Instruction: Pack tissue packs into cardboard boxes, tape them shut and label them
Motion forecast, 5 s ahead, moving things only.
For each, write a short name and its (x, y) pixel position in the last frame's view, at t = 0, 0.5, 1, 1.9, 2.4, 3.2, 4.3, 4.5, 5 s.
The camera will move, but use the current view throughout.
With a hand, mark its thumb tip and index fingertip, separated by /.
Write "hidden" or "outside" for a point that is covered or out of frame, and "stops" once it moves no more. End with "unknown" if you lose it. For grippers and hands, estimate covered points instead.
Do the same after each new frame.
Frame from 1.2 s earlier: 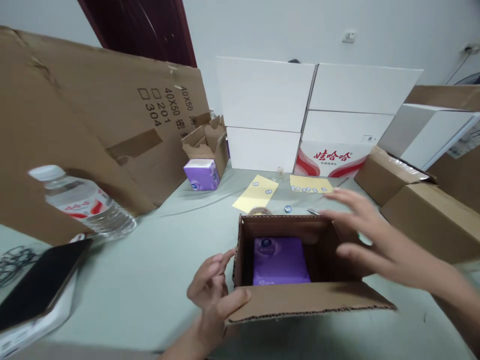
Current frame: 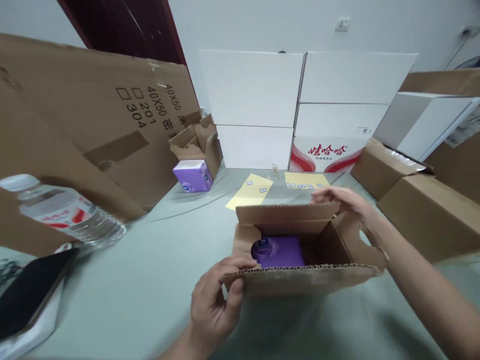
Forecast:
small brown cardboard box: (300, 252) (294, 265) (293, 259) (283, 262) (266, 253) (267, 256) (260, 271) (266, 272) (269, 264)
roll of clear tape: (255, 215) (255, 215) (255, 215) (255, 215) (255, 215) (255, 215) (255, 215) (255, 215) (265, 206)
left hand: (239, 277)/(245, 277) (236, 299)/(235, 308) (243, 251)/(250, 236) (262, 296)/(277, 230) (247, 272)/(265, 243) (254, 317)/(288, 259) (316, 309)/(298, 255) (321, 301)/(302, 258) (262, 287)/(273, 262)
right hand: (327, 185)/(310, 196) (320, 230)/(309, 203) (341, 259)/(318, 234) (319, 267)/(299, 241) (305, 287)/(300, 252) (310, 295)/(305, 295) (304, 221)/(305, 218) (301, 218)/(303, 212) (269, 213)/(270, 214)

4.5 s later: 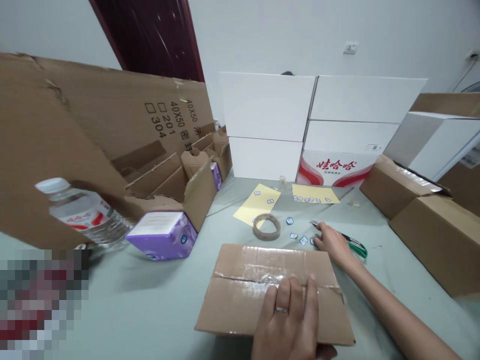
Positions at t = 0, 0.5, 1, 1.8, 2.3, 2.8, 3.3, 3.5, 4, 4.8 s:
small brown cardboard box: (274, 292) (278, 284) (296, 288) (277, 310) (277, 310) (277, 310) (277, 300) (282, 295) (282, 294) (293, 290)
roll of clear tape: (266, 227) (270, 217) (289, 241) (260, 319) (252, 293) (266, 262) (261, 255) (264, 254) (275, 253) (267, 261)
left hand: (331, 331)/(311, 280) (269, 309)/(282, 282) (281, 314)/(278, 257) (259, 255)/(261, 275) (244, 236)/(247, 235) (257, 235)/(264, 235) (271, 234)/(267, 235) (272, 236)/(264, 239) (283, 241)/(273, 244) (266, 269)/(264, 260)
right hand: (308, 234)/(310, 228) (277, 227)/(277, 229) (332, 256)/(323, 264) (303, 278)/(286, 284) (311, 249)/(305, 260) (310, 261)/(309, 274) (321, 278)/(313, 293) (318, 279)/(311, 289) (317, 290)/(304, 292) (341, 241)/(332, 234)

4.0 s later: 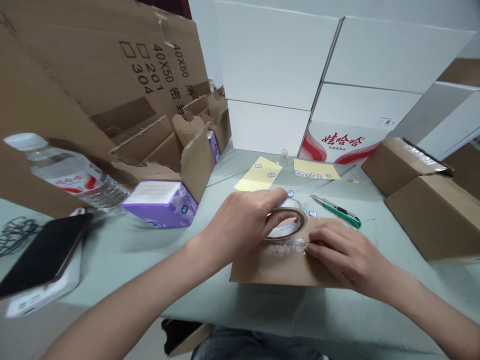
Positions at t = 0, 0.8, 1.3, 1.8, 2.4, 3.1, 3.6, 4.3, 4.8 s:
small brown cardboard box: (289, 255) (299, 252) (299, 252) (299, 252) (299, 252) (299, 252) (295, 268) (273, 275) (266, 281)
roll of clear tape: (283, 220) (276, 228) (277, 217) (278, 219) (236, 169) (280, 204) stops
green utility knife: (337, 211) (337, 211) (354, 198) (324, 224) (340, 192) (334, 204) (344, 216) stops
left hand: (292, 209)/(279, 213) (275, 234)/(271, 226) (265, 220)/(264, 223) (260, 213)/(264, 207) (223, 171)/(233, 175) (267, 178)/(266, 176) (308, 323)/(338, 250) (299, 337)/(334, 307) (206, 330)/(270, 210)
right hand: (320, 253)/(307, 254) (344, 213)/(335, 206) (348, 207)/(351, 200) (334, 210)/(328, 211) (336, 202)/(337, 200) (324, 203)/(325, 199) (293, 199)/(293, 193) (251, 193)/(252, 187) (251, 193)/(252, 188)

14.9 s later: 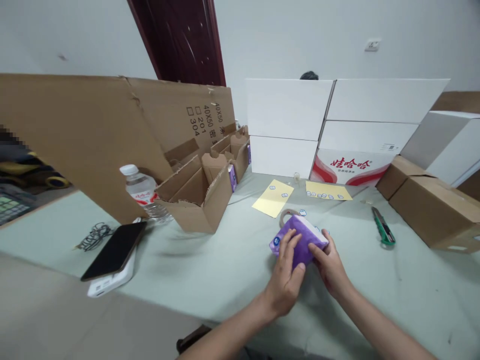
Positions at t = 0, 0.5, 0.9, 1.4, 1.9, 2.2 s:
purple tissue pack: (299, 243) (306, 241) (313, 239) (328, 234) (309, 251) (309, 251)
small brown cardboard box: (197, 195) (199, 191) (273, 213) (289, 247) (314, 251) (310, 250)
left hand: (300, 264)/(300, 237) (202, 206)/(203, 212) (229, 239)/(232, 239) (246, 265)/(262, 262) (265, 275)/(267, 275) (269, 260)/(268, 259)

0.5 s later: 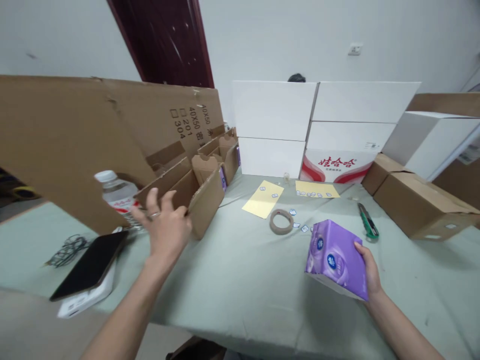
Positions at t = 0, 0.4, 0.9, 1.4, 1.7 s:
purple tissue pack: (295, 239) (301, 236) (312, 231) (296, 249) (296, 249)
small brown cardboard box: (184, 195) (265, 212) (281, 245) (302, 246) (300, 249)
left hand: (187, 211)/(189, 217) (214, 242)/(218, 242) (235, 267)/(250, 264) (254, 276)/(255, 276) (257, 261)/(256, 260)

